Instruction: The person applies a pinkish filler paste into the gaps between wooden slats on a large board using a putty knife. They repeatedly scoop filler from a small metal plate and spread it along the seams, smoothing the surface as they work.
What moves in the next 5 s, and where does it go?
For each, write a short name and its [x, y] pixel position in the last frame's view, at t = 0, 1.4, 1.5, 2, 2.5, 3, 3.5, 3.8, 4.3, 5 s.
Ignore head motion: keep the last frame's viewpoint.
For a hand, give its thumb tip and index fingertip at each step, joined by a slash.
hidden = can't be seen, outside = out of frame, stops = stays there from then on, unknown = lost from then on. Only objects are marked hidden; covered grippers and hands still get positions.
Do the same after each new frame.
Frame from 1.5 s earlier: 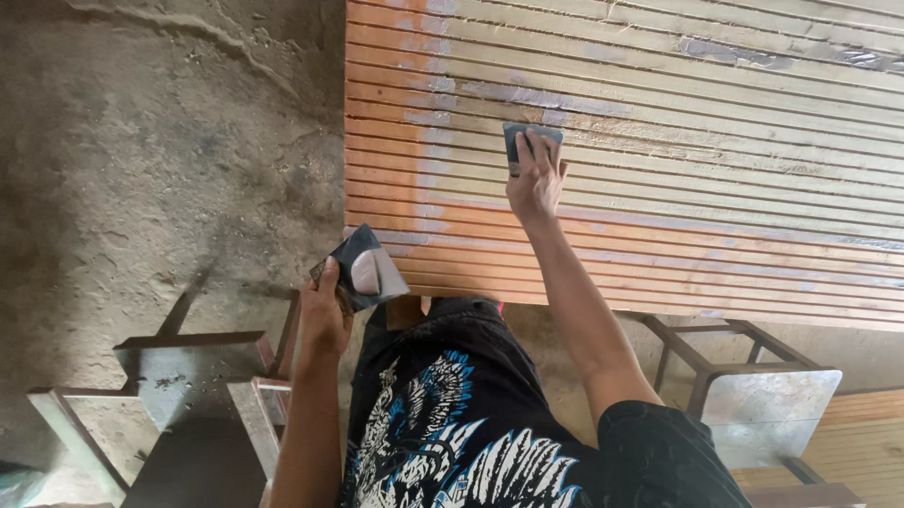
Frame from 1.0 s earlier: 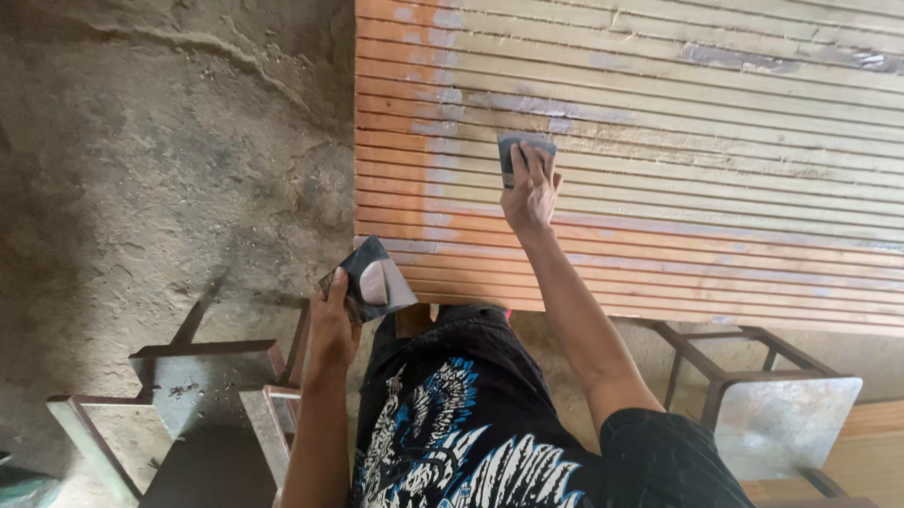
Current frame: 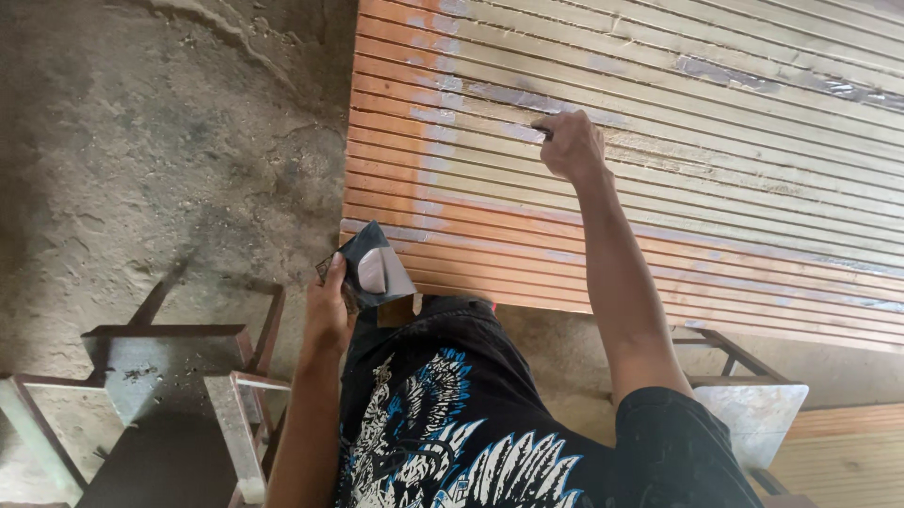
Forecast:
small dark putty knife: [545, 131] [564, 129] [570, 131] [537, 141] [542, 175] [533, 356] [662, 350] [845, 350] [763, 273] [772, 208]
metal plate with pink filler: [367, 268] [369, 272] [368, 271] [379, 267] [371, 265] [462, 324] [555, 325] [685, 310] [687, 221] [616, 185]
left hand: [337, 259]/[353, 259] [338, 261]/[355, 262] [338, 260]/[356, 262] [347, 256]/[365, 255] [334, 260]/[351, 254] [431, 315]/[449, 293] [544, 298]/[543, 299] [687, 278]/[673, 282] [682, 190]/[680, 202] [603, 162]/[608, 166]
right hand: [553, 140]/[532, 125] [582, 148]/[559, 133] [589, 146]/[567, 135] [543, 155]/[537, 138] [535, 177]/[525, 158] [528, 396]/[530, 383] [651, 374]/[658, 354] [828, 364]/[840, 351] [767, 309]/[754, 274] [774, 219]/[773, 198]

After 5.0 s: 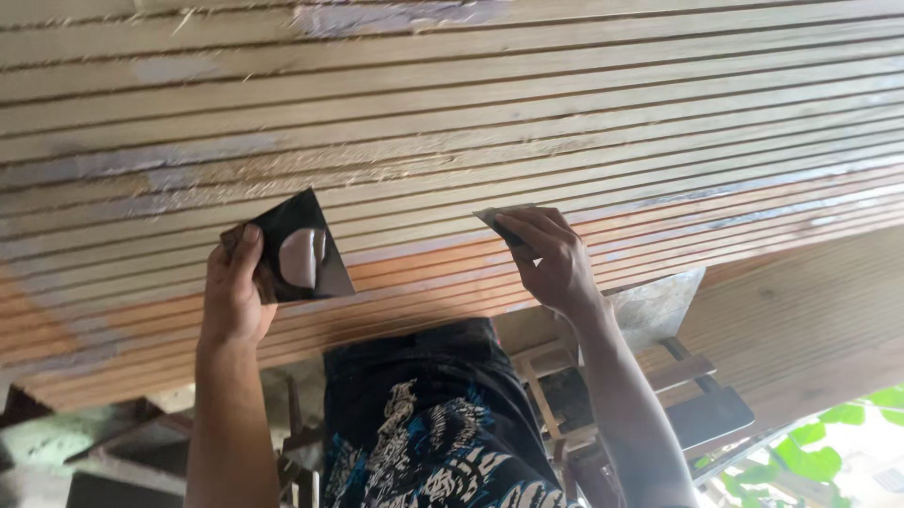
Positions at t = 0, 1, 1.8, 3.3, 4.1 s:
small dark putty knife: [506, 227] [751, 128] [855, 46] [527, 74] [472, 75]
metal plate with pink filler: [292, 253] [423, 234] [571, 165] [445, 217] [414, 223]
left hand: [255, 233]/[273, 227] [395, 211]/[407, 213] [551, 146]/[558, 150] [412, 200]/[432, 206] [382, 205]/[402, 219]
right hand: [514, 239]/[502, 216] [752, 143]/[752, 111] [851, 73]/[857, 31] [523, 112]/[507, 60] [488, 102]/[464, 59]

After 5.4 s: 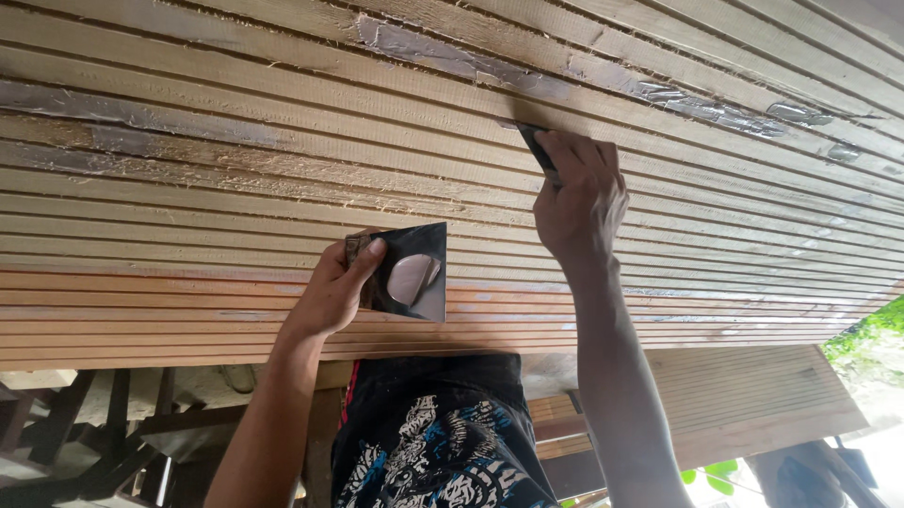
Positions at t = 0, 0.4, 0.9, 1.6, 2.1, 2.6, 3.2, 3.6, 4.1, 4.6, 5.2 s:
small dark putty knife: [540, 150] [544, 143] [526, 123] [579, 168] [583, 134] [620, 166] [613, 154] [653, 163] [610, 150] [656, 175] [639, 164]
metal plate with pink filler: [404, 272] [403, 278] [413, 280] [413, 280] [417, 282] [416, 287] [423, 285] [414, 290] [427, 295] [436, 295] [446, 295]
left hand: [378, 245]/[396, 257] [377, 251]/[393, 270] [390, 252]/[391, 279] [389, 254]/[401, 271] [394, 257]/[402, 278] [396, 259]/[407, 275] [403, 260]/[405, 279] [394, 264]/[391, 288] [407, 269]/[405, 292] [419, 266]/[412, 292] [432, 267]/[417, 293]
right hand: [561, 166]/[541, 131] [563, 161]/[539, 127] [566, 132]/[523, 118] [596, 194]/[582, 151] [618, 153]/[579, 129] [642, 185]/[618, 152] [636, 169]/[609, 146] [675, 166]/[637, 148] [635, 161]/[604, 140] [674, 188]/[658, 159] [658, 187]/[642, 156]

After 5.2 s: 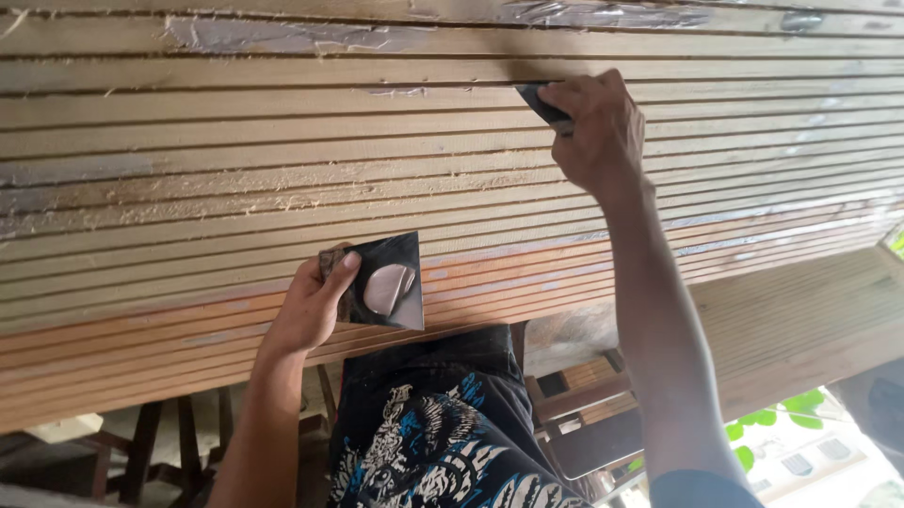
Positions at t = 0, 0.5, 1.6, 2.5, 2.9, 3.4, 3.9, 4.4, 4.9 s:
small dark putty knife: [544, 104] [570, 101] [612, 83] [591, 90] [617, 99] [587, 95] [569, 311] [677, 177] [628, 106]
metal plate with pink filler: [377, 282] [366, 284] [379, 294] [420, 297] [410, 293] [421, 286] [491, 272] [445, 149] [499, 169]
left hand: [352, 257]/[349, 286] [338, 258]/[343, 285] [354, 270]/[356, 297] [398, 271]/[394, 298] [386, 271]/[387, 298] [402, 264]/[394, 297] [482, 248]/[482, 249] [412, 139]/[430, 130] [482, 145]/[463, 180]
right hand: [571, 123]/[544, 94] [592, 107]/[558, 85] [625, 88]/[584, 70] [627, 99]/[603, 83] [637, 102]/[599, 86] [622, 100]/[583, 87] [559, 338]/[541, 321] [679, 173]/[655, 163] [649, 123]/[634, 92]

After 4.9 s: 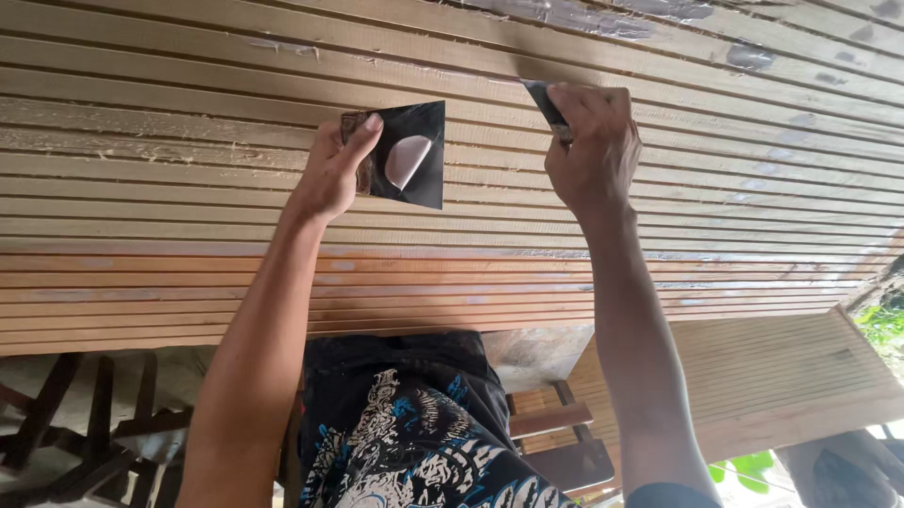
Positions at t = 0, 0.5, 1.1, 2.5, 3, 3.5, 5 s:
small dark putty knife: [548, 106] [555, 106] [587, 100] [550, 85] [643, 107] [603, 117] [607, 111]
left hand: [377, 122]/[361, 160] [372, 113]/[382, 143] [370, 115]/[374, 145] [373, 114]/[363, 152] [367, 116]/[370, 149] [363, 109]/[379, 131] [365, 106]/[371, 141]
right hand: [569, 128]/[553, 91] [551, 144]/[549, 94] [599, 110]/[567, 94] [588, 96]/[547, 77] [657, 110]/[626, 92] [601, 138]/[596, 99] [625, 125]/[607, 95]

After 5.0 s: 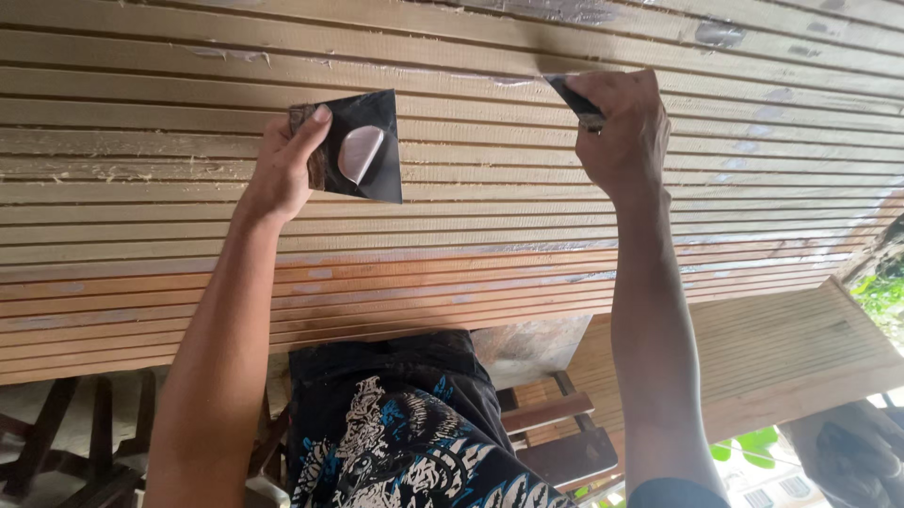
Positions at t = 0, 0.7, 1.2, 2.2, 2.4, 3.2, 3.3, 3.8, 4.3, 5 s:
small dark putty knife: [575, 99] [567, 103] [566, 99] [521, 222] [547, 323] [643, 240] [643, 213] [595, 113] [597, 111] [595, 89]
metal plate with pink filler: [353, 145] [354, 146] [354, 146] [393, 197] [477, 244] [580, 214] [547, 146] [459, 132] stops
left hand: [325, 110]/[336, 145] [324, 113]/[345, 136] [324, 112]/[341, 141] [352, 187]/[385, 178] [434, 228]/[466, 211] [592, 169]/[583, 175] [539, 101]/[552, 107] [441, 108]/[436, 143] [445, 109]/[430, 146] [442, 110]/[428, 150]
right hand: [594, 113]/[573, 82] [583, 120]/[567, 86] [580, 109]/[561, 83] [538, 242]/[526, 191] [545, 325]/[539, 277] [647, 272]/[625, 254] [655, 224]/[633, 215] [613, 138]/[598, 99] [603, 136]/[592, 97] [629, 92]/[589, 79]

